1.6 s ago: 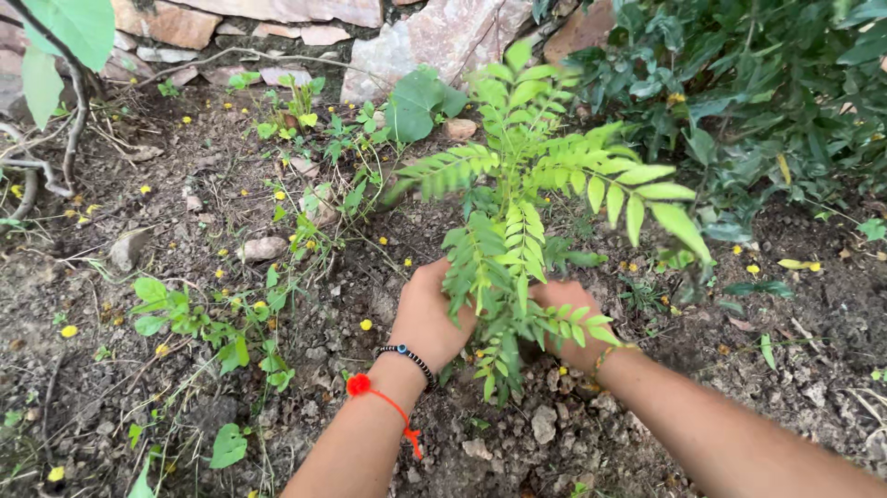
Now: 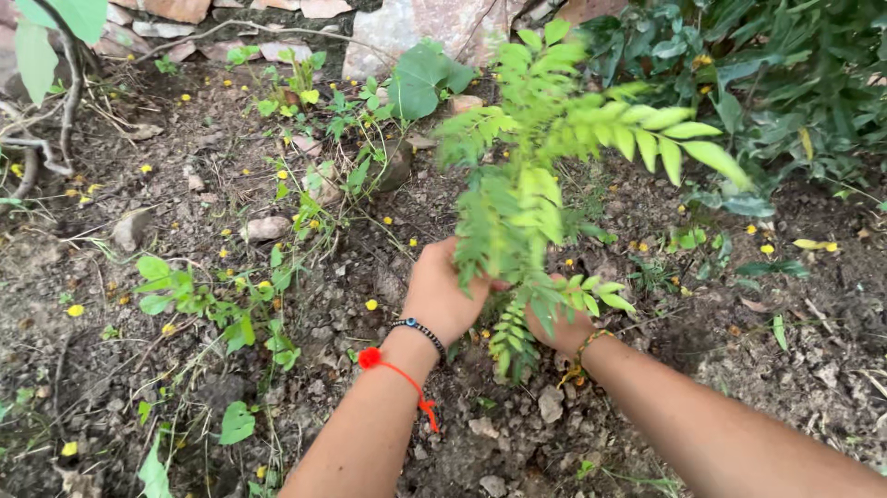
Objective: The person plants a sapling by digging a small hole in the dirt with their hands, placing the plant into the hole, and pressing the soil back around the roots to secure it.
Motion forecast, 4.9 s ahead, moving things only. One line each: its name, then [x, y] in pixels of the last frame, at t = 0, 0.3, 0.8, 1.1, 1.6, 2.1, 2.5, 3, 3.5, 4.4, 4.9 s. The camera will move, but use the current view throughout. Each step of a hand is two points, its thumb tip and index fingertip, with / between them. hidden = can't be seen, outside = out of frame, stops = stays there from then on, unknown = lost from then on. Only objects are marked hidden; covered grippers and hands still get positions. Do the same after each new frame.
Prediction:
green leafy sapling: [524, 201] [525, 194] [536, 201] [546, 203] [548, 196] [538, 192] [540, 195] [539, 199] [543, 207] [552, 202] [552, 204]
left hand: [490, 272]/[498, 256] [480, 276]/[496, 250] [491, 281]/[499, 260] [500, 285]/[497, 256] [500, 280]/[506, 252] [486, 280]/[501, 245] [497, 276]/[502, 251] [493, 275]/[504, 253] [490, 289]/[506, 256] [508, 280]/[504, 246] [511, 280]/[502, 246]
right hand: [535, 306]/[527, 288] [518, 300]/[515, 287] [530, 306]/[517, 293] [541, 282]/[535, 269] [558, 322]/[543, 297] [525, 306]/[508, 291] [547, 309]/[528, 294] [537, 320]/[535, 321] [551, 316]/[541, 303] [540, 352]/[537, 337] [547, 348]/[545, 340]

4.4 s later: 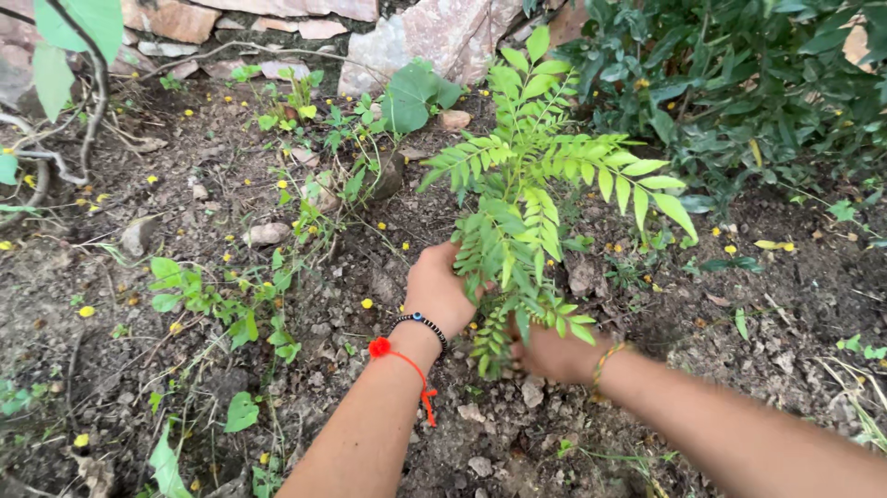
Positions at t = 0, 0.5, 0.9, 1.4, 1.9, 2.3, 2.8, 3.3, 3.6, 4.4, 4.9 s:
green leafy sapling: [524, 210] [525, 212] [521, 211] [521, 216] [521, 218] [528, 223] [530, 229] [521, 216] stops
left hand: [486, 282]/[482, 251] [488, 281]/[481, 251] [487, 283]/[475, 249] [482, 284]/[467, 253] [481, 290]/[471, 260] [484, 283]/[471, 255] [503, 278]/[492, 258] [500, 270]/[477, 243] [499, 271]/[481, 247] [497, 273]/[468, 240] [497, 274]/[472, 241]
right hand: [518, 349]/[516, 336] [524, 345]/[522, 338] [510, 363]/[514, 357] [507, 336]/[510, 328] [545, 332]/[550, 324] [643, 293]/[654, 276] [508, 347]/[508, 334] [514, 353]/[518, 350] [507, 364]/[514, 363] [504, 355]/[514, 351] [472, 358]/[480, 350]

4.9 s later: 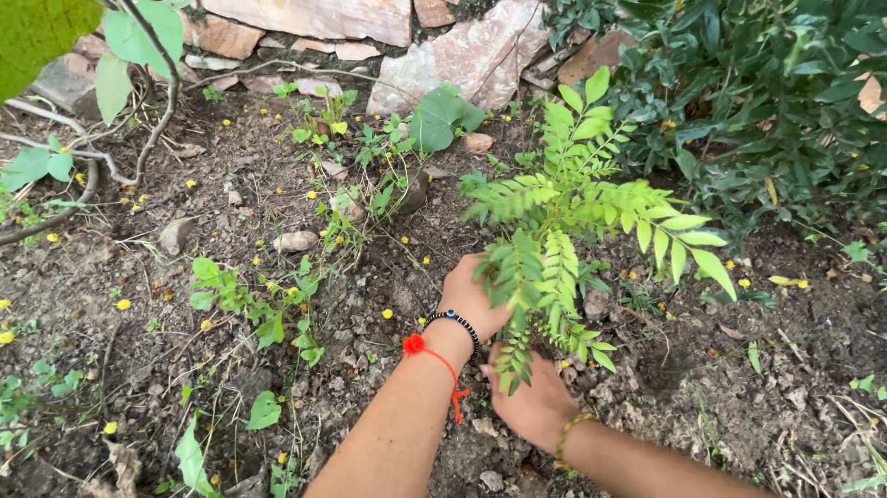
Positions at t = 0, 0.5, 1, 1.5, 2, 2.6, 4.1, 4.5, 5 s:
green leafy sapling: [549, 242] [554, 239] [555, 237] [542, 235] [541, 236] [510, 237] [542, 234] [545, 237] [563, 266]
left hand: [520, 291]/[496, 258] [525, 294]/[497, 265] [520, 292]/[492, 262] [522, 298]/[494, 260] [518, 301]/[489, 265] [465, 315]/[459, 262] [511, 287]/[488, 252] [511, 290]/[484, 255] [505, 355]/[506, 330]
right hand: [492, 372]/[499, 365] [504, 360]/[505, 355] [532, 383]/[547, 389] [516, 370]/[506, 355] [557, 335]/[540, 308] [538, 311]/[536, 305] [533, 357]/[533, 347] [535, 361]/[536, 351] [562, 396]/[547, 362]

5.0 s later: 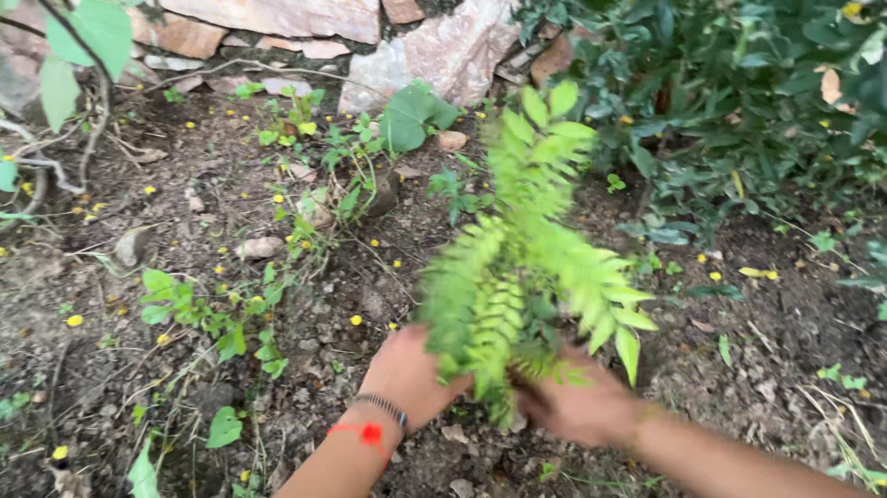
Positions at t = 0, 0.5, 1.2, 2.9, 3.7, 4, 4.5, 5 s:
left hand: [466, 362]/[468, 335] [504, 439]/[479, 369] [500, 443]/[482, 362] [430, 387]/[441, 339] [514, 422]/[495, 353] [509, 423]/[487, 350] [506, 419]/[482, 339] [504, 432]/[485, 361]
right hand: [527, 399]/[512, 365] [493, 413]/[491, 384] [492, 407]/[477, 388] [497, 401]/[475, 368] [491, 398]/[468, 360] [493, 388]/[479, 352] [484, 402]/[480, 338] [479, 405]/[470, 352]

